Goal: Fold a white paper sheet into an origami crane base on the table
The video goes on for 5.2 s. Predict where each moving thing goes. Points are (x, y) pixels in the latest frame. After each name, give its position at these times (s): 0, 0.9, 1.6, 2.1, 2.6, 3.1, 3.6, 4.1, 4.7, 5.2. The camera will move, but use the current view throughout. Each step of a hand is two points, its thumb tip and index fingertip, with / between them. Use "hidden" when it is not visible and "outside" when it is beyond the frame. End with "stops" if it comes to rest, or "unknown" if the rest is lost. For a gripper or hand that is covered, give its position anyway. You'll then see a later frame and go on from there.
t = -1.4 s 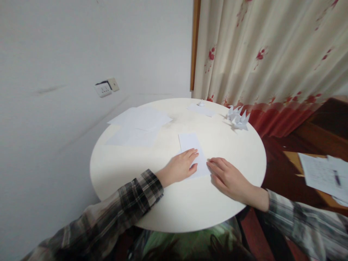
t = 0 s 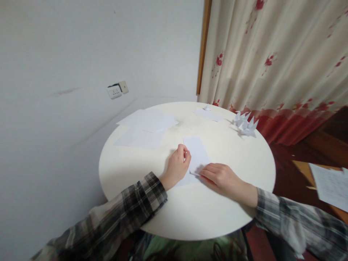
folded white paper sheet: (196, 159) (207, 163) (207, 149) (213, 153) (212, 150) (204, 137) (203, 157) (208, 177) stops
left hand: (186, 152)/(188, 152) (199, 142)/(199, 140) (188, 132)/(185, 129) (182, 136)/(178, 127) (184, 142)/(182, 132) (176, 139)/(177, 139) (184, 161)/(186, 151) (196, 171)/(194, 153) (196, 178)/(195, 157) (198, 174)/(194, 159)
right hand: (201, 178)/(200, 178) (236, 146)/(229, 143) (230, 146)/(236, 138) (232, 144)/(238, 148) (230, 148)/(229, 132) (239, 142)/(234, 141) (211, 183)/(210, 183) (215, 176)/(205, 171) (195, 158)/(199, 160) (199, 157)/(202, 159)

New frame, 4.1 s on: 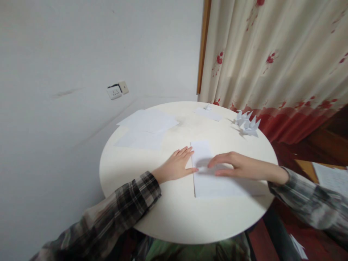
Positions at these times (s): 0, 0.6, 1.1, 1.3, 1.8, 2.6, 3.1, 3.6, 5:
left hand: (198, 171)/(195, 153) (199, 179)/(196, 157) (200, 174)/(196, 159) (198, 159)/(194, 149) (199, 156)/(196, 145) (199, 151)/(198, 147) (198, 153)/(198, 149) (198, 151)/(199, 147) (197, 156)/(199, 154)
right hand: (218, 176)/(207, 172) (197, 158)/(201, 160) (201, 157)/(204, 159) (201, 156)/(203, 157) (207, 147)/(205, 143) (203, 149)/(199, 146) stops

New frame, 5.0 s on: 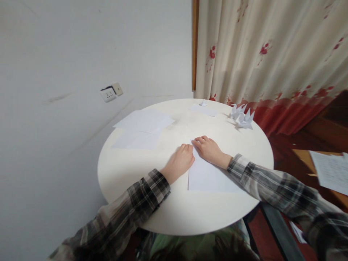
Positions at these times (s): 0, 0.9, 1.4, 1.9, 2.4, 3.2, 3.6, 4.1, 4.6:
folded white paper sheet: (207, 173) (206, 174) (205, 168) stops
left hand: (190, 154)/(193, 152) (188, 165)/(192, 164) (187, 160)/(193, 156) (185, 162)/(192, 162) (181, 168)/(190, 170) (180, 183)/(188, 186) (179, 183)/(186, 187) (183, 161)/(192, 158) (178, 178)/(189, 176)

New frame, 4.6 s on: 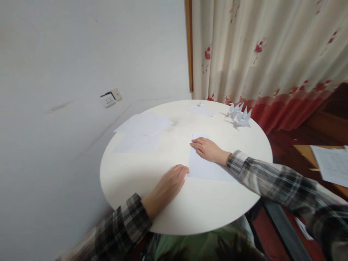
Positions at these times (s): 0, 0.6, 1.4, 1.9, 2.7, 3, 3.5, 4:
folded white paper sheet: (204, 164) (204, 164) (179, 176) (185, 166) (189, 174) stops
left hand: (178, 177)/(190, 175) (184, 188)/(191, 185) (181, 153)/(181, 155) (178, 155)/(177, 150) (184, 155)/(187, 145) stops
right hand: (196, 149)/(190, 145) (196, 149)/(191, 145) (191, 170)/(191, 157) (195, 154)/(194, 156) (199, 145)/(199, 146) stops

